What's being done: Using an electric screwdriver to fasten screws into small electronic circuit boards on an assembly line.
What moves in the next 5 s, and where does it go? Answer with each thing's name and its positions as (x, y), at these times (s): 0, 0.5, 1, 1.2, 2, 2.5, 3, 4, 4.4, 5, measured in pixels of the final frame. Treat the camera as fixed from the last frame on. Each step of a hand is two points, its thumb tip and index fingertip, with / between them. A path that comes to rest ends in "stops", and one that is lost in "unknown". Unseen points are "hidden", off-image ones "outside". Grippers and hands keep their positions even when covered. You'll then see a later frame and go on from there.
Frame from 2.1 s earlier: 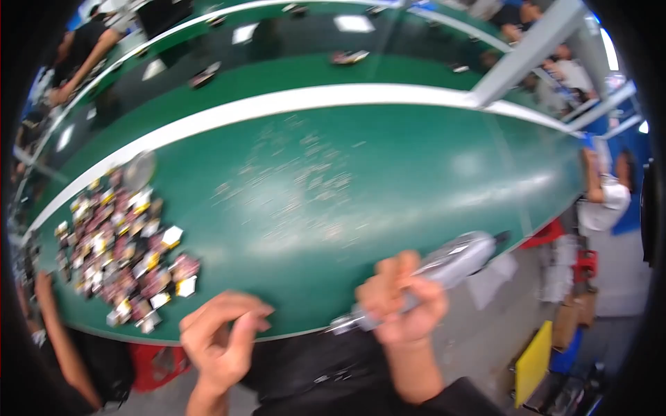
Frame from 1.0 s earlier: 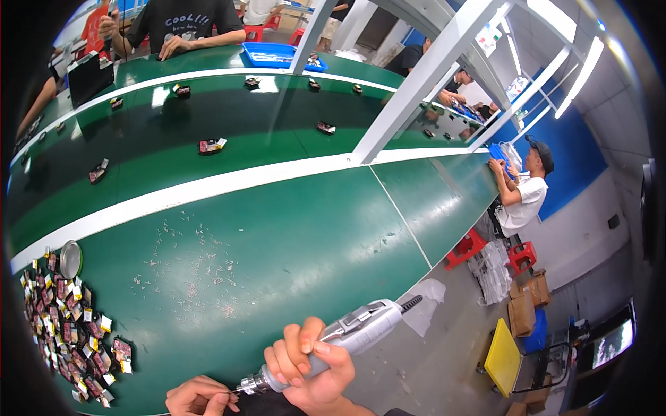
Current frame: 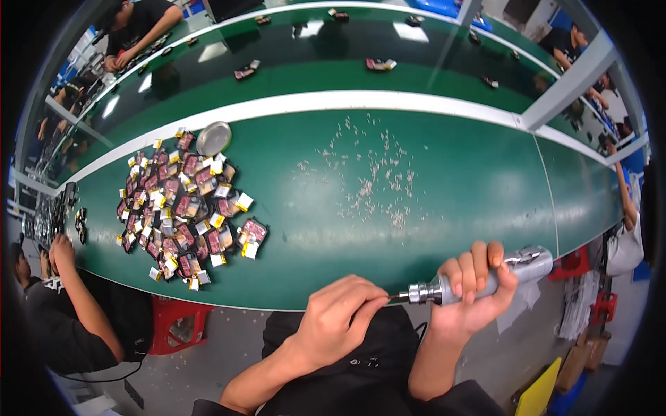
silver electric screwdriver: (481, 279) (457, 268) hidden hidden hidden (397, 326) (457, 286) (394, 249) (462, 271) (448, 273)
black case with red circuit board: (247, 70) (247, 70) hidden hidden hidden (352, 283) (352, 297) (347, 292) (256, 268) hidden
left hand: (382, 300)/(380, 296) (249, 150)/(242, 148) (235, 85)/(228, 76) (223, 90)/(225, 78) (342, 287)/(346, 261) (334, 312)/(341, 285) (324, 320)/(337, 290) (324, 314)/(336, 285) (248, 275)/(249, 243) (283, 183)/(288, 170)
right hand: (507, 262)/(499, 262) (474, 253)/(465, 256) (453, 259)/(444, 257) (453, 256)/(444, 254) (430, 302)/(422, 301) (376, 321)/(369, 320) (489, 278)/(466, 287) (382, 263)/(389, 268) (475, 275)/(457, 264) (450, 267)/(440, 270)

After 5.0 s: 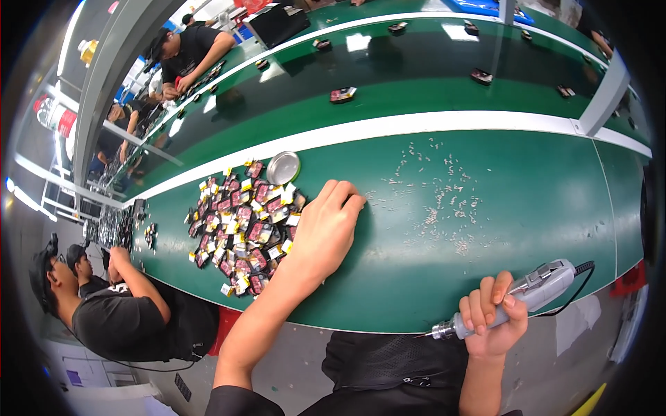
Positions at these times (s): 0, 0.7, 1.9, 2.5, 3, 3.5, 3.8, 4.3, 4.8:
silver electric screwdriver: (507, 302) (512, 302) (502, 337) (510, 318) (513, 308) (517, 303) (508, 298) (521, 301) (488, 327)
black case with red circuit board: (342, 95) (342, 95) (342, 95) (342, 95) (342, 95) (342, 95) (342, 95) (379, 176) (417, 290)
tiny silver screw: hidden hidden hidden (423, 331) (433, 329) (423, 321) (418, 319) (407, 337) (394, 357)
left hand: (356, 210)/(361, 198) (329, 222)/(328, 231) (403, 330)/(412, 333) (417, 329)/(419, 327) (426, 328)/(426, 325) (380, 300)/(391, 283) (278, 155)/(274, 144) (278, 124)/(274, 120) (391, 310)/(412, 282)
right hand: (509, 296)/(500, 298) (512, 298)/(501, 302) (539, 335)/(535, 330) (544, 302)/(536, 304) (541, 295)/(532, 297) (550, 280)/(541, 282) (528, 282)/(519, 287) (515, 295)/(505, 296) (486, 328)/(476, 328)

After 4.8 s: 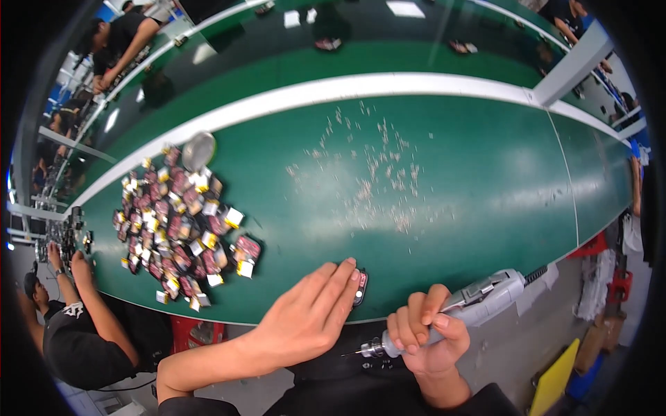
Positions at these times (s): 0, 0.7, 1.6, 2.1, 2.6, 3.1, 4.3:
silver electric screwdriver: (444, 315) (414, 335) (432, 285) (424, 283) (419, 284) (442, 286) (475, 292)
black case with red circuit board: (358, 286) (366, 297) (376, 298) (375, 298) (378, 298) (355, 287) hidden
tiny silver screw: (344, 356) hidden (361, 289) hidden hidden hidden hidden
left hand: (334, 302)/(353, 271) (343, 315)/(356, 292) (347, 313)/(353, 297) (344, 311)/(350, 296) (348, 309)/(353, 295) (335, 319)/(341, 292) (286, 225)/(286, 221)
right hand: (442, 317)/(432, 318) (389, 335)/(384, 330) (471, 274)/(463, 273) (458, 271)/(451, 268) (444, 280)/(445, 286) (467, 291)/(466, 284) (477, 291)/(466, 296)

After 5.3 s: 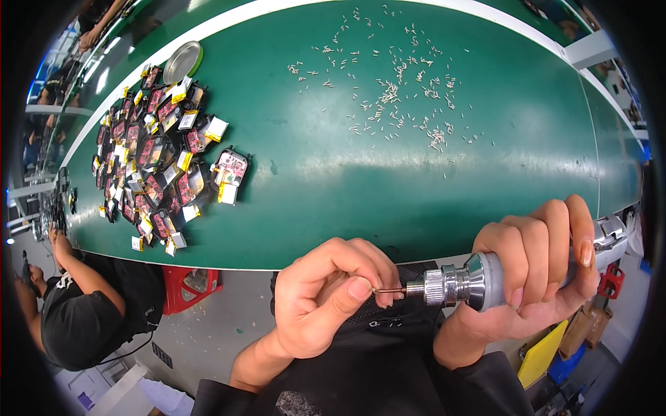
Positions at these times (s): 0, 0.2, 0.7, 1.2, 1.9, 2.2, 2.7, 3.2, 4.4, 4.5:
silver electric screwdriver: (526, 268) (526, 267) (529, 261) (523, 225) (518, 233) (505, 228) (455, 289) (437, 285) (505, 237) (503, 237)
black case with red circuit board: outside outside outside outside (217, 6) (360, 220) (369, 234) (385, 240) (379, 240) (378, 241)
tiny silver screw: (375, 290) (377, 292) (396, 277) (394, 238) (385, 264) (367, 273) (328, 339) hidden (389, 243) (388, 243)
left hand: (364, 284)/(376, 287) (366, 284)/(379, 288) (386, 272)/(380, 271) (305, 132)/(284, 49) (217, 13)/outside (318, 247)/(350, 205) (342, 244)/(358, 220) (351, 259)/(369, 232) (329, 293)/(364, 250) (330, 293)/(364, 251)
right hand: (593, 266)/(582, 254) (592, 260)/(581, 249) (585, 262)/(574, 254) (550, 212)/(539, 212) (522, 220)/(507, 221) (517, 222)/(503, 226) (459, 289)/(445, 293) (409, 289)/(403, 284) (569, 222)/(546, 230) (568, 223)/(545, 232)

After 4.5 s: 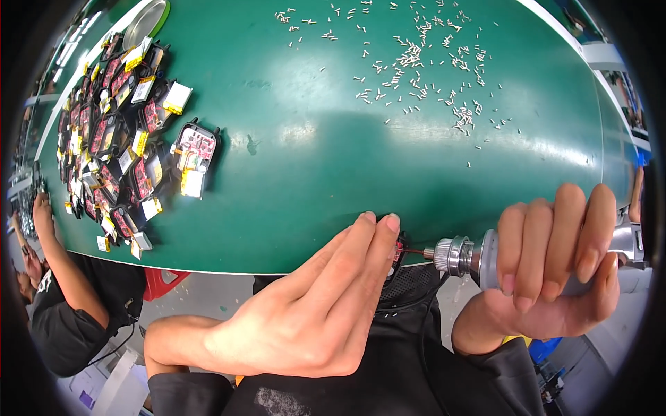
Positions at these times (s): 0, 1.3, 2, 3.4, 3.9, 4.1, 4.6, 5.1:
silver electric screwdriver: (546, 257) (532, 216) (542, 228) (566, 285) (565, 292) (571, 298) (565, 279) (565, 231)
tiny silver screw: hidden hidden hidden (381, 284) (398, 293) (401, 292) (418, 270) (412, 249)
left hand: (323, 297)/(365, 248) (111, 118)/(99, 86) (267, 12)/(261, 3) (374, 280)/(396, 275) (389, 290)/(404, 286) (398, 290)/(405, 287) (406, 265)/(407, 262) (116, 132)/(132, 83)
right hand: (616, 260)/(589, 260) (542, 206)/(527, 212) (540, 231)/(529, 237) (620, 286)/(614, 277) (619, 297)/(613, 282) (619, 305)/(612, 293) (612, 267)/(600, 267) (595, 213)/(584, 215)

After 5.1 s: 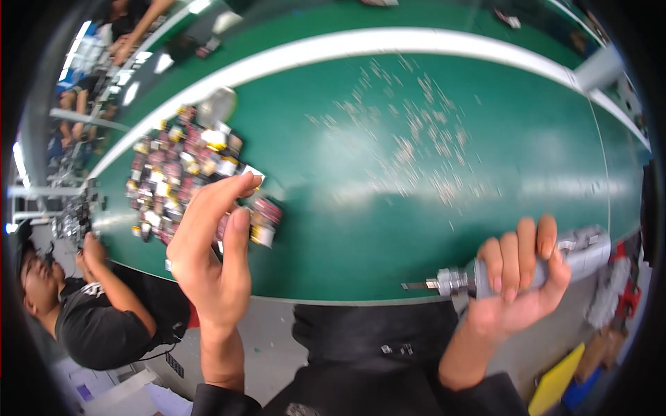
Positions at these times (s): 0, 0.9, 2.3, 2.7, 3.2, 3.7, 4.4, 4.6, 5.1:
silver electric screwdriver: (526, 267) (516, 256) (453, 319) (485, 328) (504, 281) (466, 283) (537, 281) (504, 270) (508, 266)
black case with red circuit board: (208, 47) (218, 55) (407, 283) (406, 289) (403, 285) (400, 284) (192, 198) hidden hidden
left hand: (233, 204)/(239, 175) (220, 66)/(220, 53) (379, 297)/(389, 277) (372, 310)/(390, 284) (373, 306)/(391, 281) (373, 300)/(386, 279) (208, 212)/(194, 183) (205, 187)/(190, 161) (306, 134)/(310, 122)
right hand: (555, 247)/(543, 251) (520, 249)/(508, 250) (437, 314)/(428, 311) (492, 331)/(476, 324) (558, 271)/(538, 274) (496, 297)/(484, 294) (556, 280)/(545, 282) (516, 258)/(505, 264) (510, 263)/(500, 264)

